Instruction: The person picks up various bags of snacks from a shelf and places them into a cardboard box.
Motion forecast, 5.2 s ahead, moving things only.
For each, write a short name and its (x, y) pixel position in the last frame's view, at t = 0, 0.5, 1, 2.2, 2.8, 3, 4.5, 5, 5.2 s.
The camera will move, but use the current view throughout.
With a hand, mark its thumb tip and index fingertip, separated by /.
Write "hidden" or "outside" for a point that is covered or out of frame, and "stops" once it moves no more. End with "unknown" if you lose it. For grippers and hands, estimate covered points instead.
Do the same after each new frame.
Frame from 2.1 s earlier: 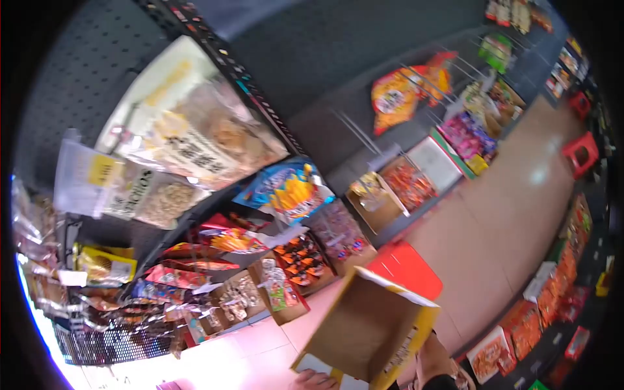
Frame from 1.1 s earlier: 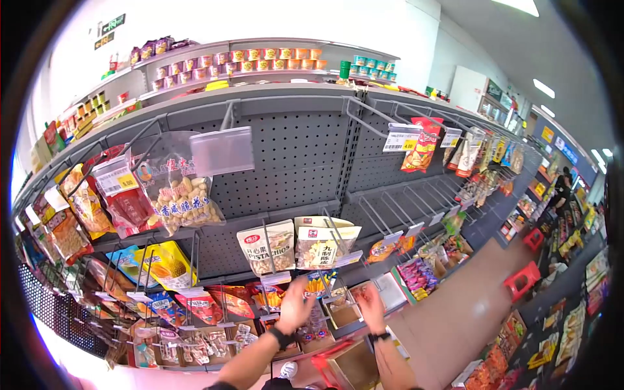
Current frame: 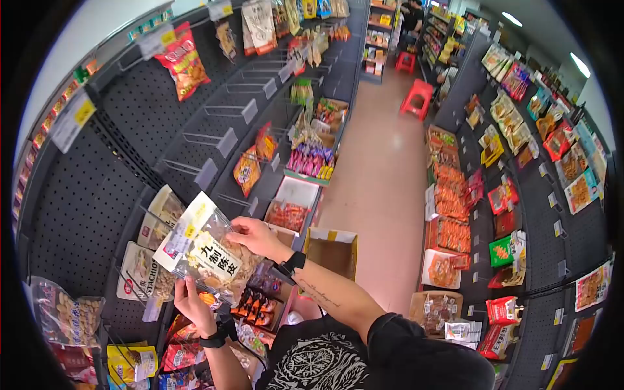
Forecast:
cream dried tangerine peel bag: (210, 252) (313, 284) (325, 251) hidden (327, 265) stops
cream dried tangerine peel bag: (162, 216) (162, 216) (162, 216) (179, 227) (253, 256) (297, 269) (324, 259) (325, 253) (327, 252)
left hand: (190, 278)/(196, 281) (291, 285)/(290, 285) (290, 309)/(284, 300) (176, 254)/(167, 251) (242, 276)/(238, 267) (279, 278)/(277, 268) (317, 305)/(315, 297) stops
right hand: (230, 237)/(233, 232) (331, 268)/(328, 264) (338, 245)/(343, 240) (194, 217)/(194, 206) (272, 252)/(271, 237) (312, 265)/(308, 254) (343, 263)/(335, 264) (328, 259)/(326, 257) (326, 247)/(322, 248)

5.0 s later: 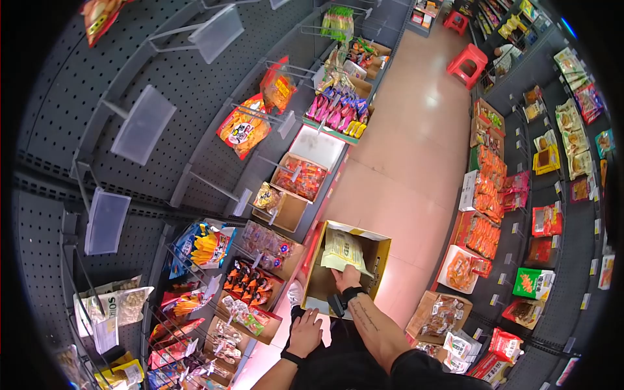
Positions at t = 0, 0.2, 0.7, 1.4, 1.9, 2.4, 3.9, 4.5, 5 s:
cream dried tangerine peel bag: (343, 253) (347, 253) (350, 241) stops
white pistachio bag: (115, 308) (115, 308) (115, 308) (117, 294) (169, 336) (203, 345) hidden (349, 250) (349, 250)
white pistachio bag: hidden hidden hidden hidden (105, 303) (105, 303) (105, 303) (152, 371) (254, 357)
left hand: (321, 330)/(321, 320) (322, 330)/(320, 321) (315, 335)/(313, 324) (122, 344)/(107, 335) (153, 380)/(152, 378) (185, 383)/(183, 375) (118, 333)/(108, 326) (153, 383)/(152, 381) (232, 359)/(231, 356)
right hand: (345, 261)/(344, 256) (346, 245)/(340, 244) (329, 285)/(325, 286) (123, 313)/(116, 292) (163, 355)/(160, 347) (210, 371)/(209, 359) (118, 303)/(111, 277) (158, 357)/(154, 351) (280, 362)/(275, 350)

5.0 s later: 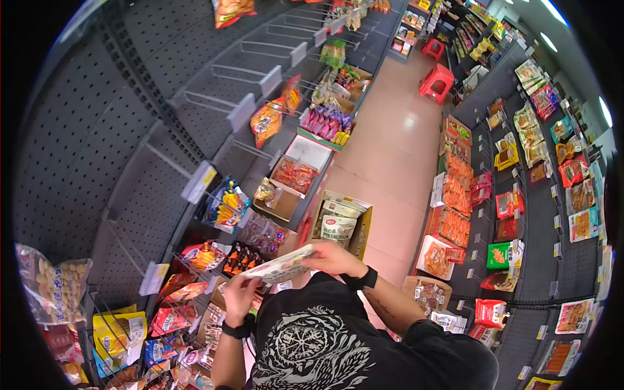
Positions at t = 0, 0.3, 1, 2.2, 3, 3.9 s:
yellow cardboard box: (341, 228) (341, 228) (341, 228) (341, 228) (339, 264) (317, 341)
red plastic stool: (306, 230) (306, 230) (306, 230) (306, 230) (308, 240) (287, 316)
white pistachio bag: (280, 266) (337, 246) (291, 341) stops
left hand: (256, 279)/(255, 278) (316, 254)/(313, 245) (297, 340)/(293, 337) (352, 379)/(353, 376) (342, 299)/(335, 302) (325, 374)/(320, 373)
right hand: (304, 262)/(299, 254) (351, 239)/(348, 236) (326, 272)/(329, 261) (349, 286)/(346, 282) (336, 221)/(336, 224) (315, 294)/(317, 293)

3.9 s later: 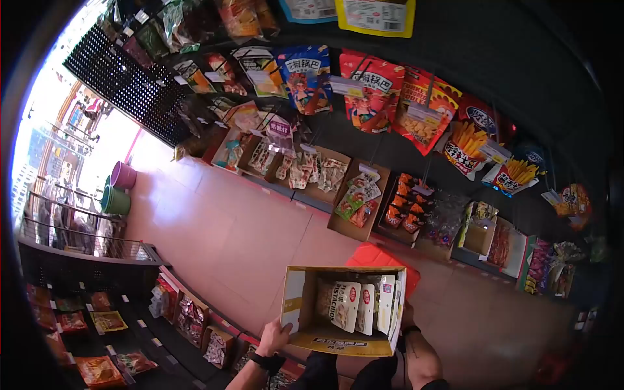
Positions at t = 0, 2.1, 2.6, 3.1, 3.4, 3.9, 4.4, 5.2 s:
yellow cardboard box: (343, 310) (350, 277) stops
red plastic stool: (385, 265) (319, 240) stops
blue coconut snack pouch: (308, 10) (308, 10) (308, 10) outside outside (225, 17) (244, 183) (337, 262)

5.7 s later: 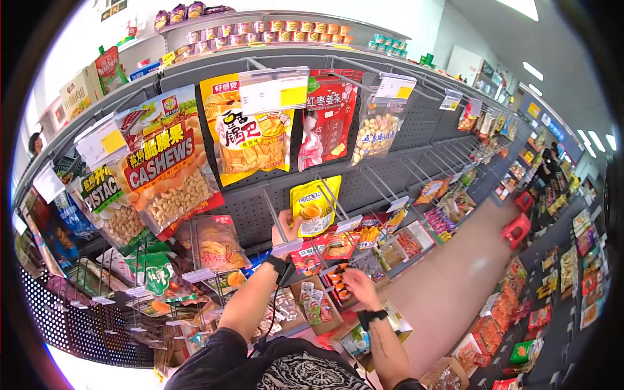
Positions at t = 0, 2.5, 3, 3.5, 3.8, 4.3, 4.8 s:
yellow durian snack pouch: (315, 206) hidden hidden (368, 341) stops
yellow durian snack pouch: hidden (303, 210) (330, 232) (353, 251) (345, 283) (382, 342) (364, 345)

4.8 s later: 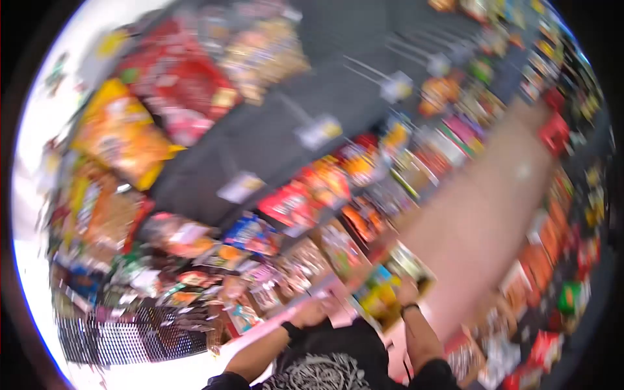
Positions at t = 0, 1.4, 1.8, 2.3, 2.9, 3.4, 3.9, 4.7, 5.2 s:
yellow durian snack pouch: (388, 292) (388, 292) (388, 292) (388, 292) (388, 292) (383, 296) (382, 285) (299, 273) (291, 242)
yellow durian snack pouch: (382, 298) (271, 219) (266, 199) (264, 177) (247, 159) stops
left hand: (333, 312)/(335, 303) (248, 244)/(256, 233) (241, 231)/(248, 217) (249, 199)/(254, 191) (238, 220)/(232, 204) (305, 317)/(306, 307) (334, 313)/(340, 294) (259, 276)/(269, 271) (253, 256)/(255, 255)
right hand: (393, 285)/(401, 275) (260, 257)/(266, 233) (256, 237)/(261, 214) (257, 218)/(252, 188) (371, 274)/(377, 268) (390, 288)/(395, 276) (377, 311)/(377, 305) (314, 266)/(302, 253) (269, 276)/(293, 248)

